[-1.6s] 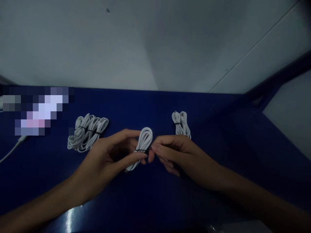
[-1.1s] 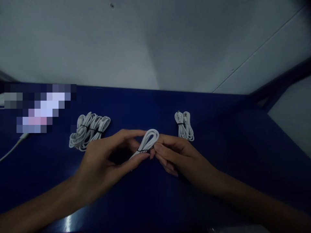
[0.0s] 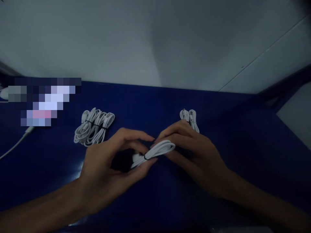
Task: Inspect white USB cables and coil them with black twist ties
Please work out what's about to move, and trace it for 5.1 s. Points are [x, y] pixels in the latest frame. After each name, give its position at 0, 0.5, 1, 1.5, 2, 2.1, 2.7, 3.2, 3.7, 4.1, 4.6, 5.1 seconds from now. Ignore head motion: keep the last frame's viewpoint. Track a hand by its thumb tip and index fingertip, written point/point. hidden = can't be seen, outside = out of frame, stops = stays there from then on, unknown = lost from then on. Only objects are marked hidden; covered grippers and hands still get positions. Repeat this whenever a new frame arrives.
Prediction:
coiled white USB cable: [152, 153] [153, 147] [152, 142] [152, 144] [142, 136] [133, 134] [127, 141] [125, 142] [118, 139] [113, 138] [107, 136] hidden
black twist tie: [146, 157] [149, 152] [154, 144] [157, 142] [176, 124] [167, 132] [153, 152] [155, 146] [155, 141] [154, 140] [153, 137] hidden
left hand: [153, 158]/[152, 139] [155, 157]/[157, 143] [152, 151]/[159, 133] [155, 152]/[159, 138] [148, 137]/[151, 139] [145, 137]/[149, 136] [154, 146]/[153, 151] [153, 144]/[153, 147] [145, 141]/[147, 141] [144, 139]/[143, 141] [140, 136]/[137, 138] unknown
right hand: [160, 151]/[152, 152] [158, 156]/[156, 157] [160, 149]/[156, 154] [165, 142]/[163, 150] [176, 124]/[174, 129] [166, 136]/[164, 137] [153, 157]/[155, 158] [158, 150]/[156, 154] [163, 144]/[161, 148] [166, 143]/[163, 148] [169, 139]/[162, 143] [159, 146]/[154, 136]

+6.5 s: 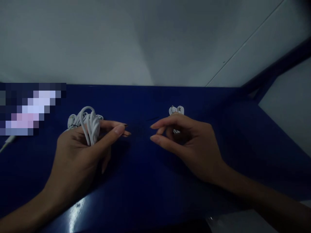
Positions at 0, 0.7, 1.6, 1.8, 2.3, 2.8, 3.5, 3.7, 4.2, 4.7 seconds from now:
coiled white USB cable: [90, 128] [94, 129] [92, 126] [95, 129] [106, 133] [109, 136] [110, 137] [111, 138] [113, 137] [115, 138]
black twist tie: [137, 127] [137, 132] [136, 128] [139, 128] [144, 133] [145, 135] [146, 138] [147, 139] [149, 140] [147, 141]
left hand: [125, 128]/[122, 131] [128, 130]/[123, 133] [125, 128]/[119, 132] [127, 128]/[122, 133] [132, 133]/[131, 144] [137, 137]/[132, 151] [137, 137]/[134, 153] [138, 138]/[135, 153] [135, 139]/[128, 158] [133, 138]/[135, 157]
right hand: [151, 140]/[152, 133] [147, 139]/[149, 141] [149, 136]/[150, 133] [145, 141]/[140, 134] [149, 131]/[145, 136] [149, 132]/[147, 137] [144, 142]/[143, 143] [143, 143]/[144, 147] [145, 147]/[148, 153] [143, 149]/[144, 153]

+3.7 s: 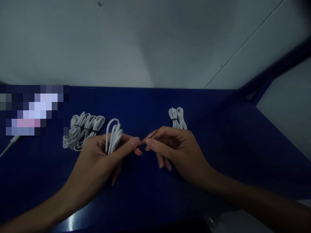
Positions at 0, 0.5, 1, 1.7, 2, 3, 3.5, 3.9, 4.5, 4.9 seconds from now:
black twist tie: [148, 139] [150, 140] [148, 141] [146, 142] [145, 143] [142, 146] [142, 147] [142, 145] stops
left hand: [140, 138]/[136, 153] [136, 139]/[130, 157] [135, 139]/[136, 157] [136, 138]/[138, 156] [139, 141]/[139, 151] [140, 141]/[138, 138] [141, 143]/[141, 144] [139, 139]/[141, 140] [140, 141]/[138, 146] [140, 143]/[137, 147]
right hand: [144, 143]/[145, 147] [146, 146]/[149, 152] [144, 148]/[145, 153] [147, 142]/[147, 147] [147, 141]/[147, 148] [142, 151]/[146, 159] [144, 149]/[144, 151] [146, 147]/[145, 148] [142, 148]/[143, 147] [142, 150]/[143, 151]

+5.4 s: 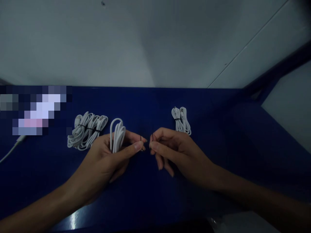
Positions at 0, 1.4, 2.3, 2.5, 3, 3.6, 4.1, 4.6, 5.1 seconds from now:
coiled white USB cable: [117, 137] [116, 134] [130, 141] [134, 146] [140, 156] [148, 156] [151, 152] [150, 148] [149, 146]
black twist tie: [147, 145] [153, 130] hidden hidden hidden hidden hidden hidden hidden
left hand: [144, 143]/[140, 145] [134, 134]/[138, 137] [123, 123]/[146, 136] [131, 132]/[153, 149] [153, 162]/[156, 154] [149, 157]/[146, 132] [148, 153]/[147, 137] [147, 144]/[144, 145] [146, 142]/[145, 144]
right hand: [148, 148]/[150, 152] [155, 131]/[154, 134] [154, 141]/[148, 134] [161, 137]/[152, 131] [150, 155]/[143, 142] [145, 152]/[140, 164] [149, 140]/[129, 153] [158, 129]/[143, 129] [156, 133]/[141, 146]

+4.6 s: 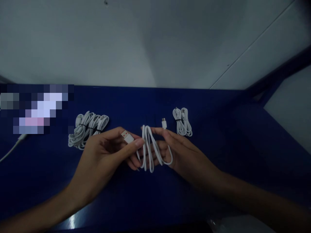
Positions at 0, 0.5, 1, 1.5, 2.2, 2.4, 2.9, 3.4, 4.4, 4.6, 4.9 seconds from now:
coiled white USB cable: [151, 149] [151, 147] [152, 145] [155, 147] [157, 150] [157, 156] [152, 161] [154, 157] [157, 159] stops
left hand: [149, 144]/[145, 145] [148, 143]/[146, 145] [140, 135]/[143, 140] [141, 135]/[143, 142] [144, 139]/[145, 154] [148, 143]/[152, 145] [149, 145]/[151, 154] [148, 146]/[153, 142] [151, 147]/[149, 149] [151, 146]/[150, 150] [152, 147]/[153, 147]
right hand: [160, 129]/[144, 129] [158, 133]/[142, 146] [158, 134]/[143, 151] [163, 133]/[145, 150] [158, 136]/[151, 167] [156, 143]/[157, 177] [149, 147]/[146, 174] [151, 141]/[150, 162] [154, 142]/[158, 162] stops

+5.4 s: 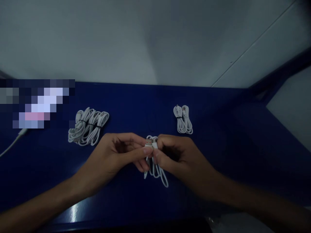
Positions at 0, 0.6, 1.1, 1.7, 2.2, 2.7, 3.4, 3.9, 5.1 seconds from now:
left hand: [154, 150]/[158, 146] [150, 145]/[154, 143] [150, 144]/[154, 143] [150, 144]/[153, 141] [149, 145]/[152, 140] [150, 145]/[152, 143] [149, 144]/[152, 140] stops
right hand: [148, 152]/[156, 168] [151, 142]/[150, 161] [149, 142]/[150, 161] [151, 142]/[151, 160] [152, 141]/[153, 159] [151, 139]/[153, 159] [150, 139]/[154, 159] [150, 140]/[153, 159] [150, 142]/[151, 159]

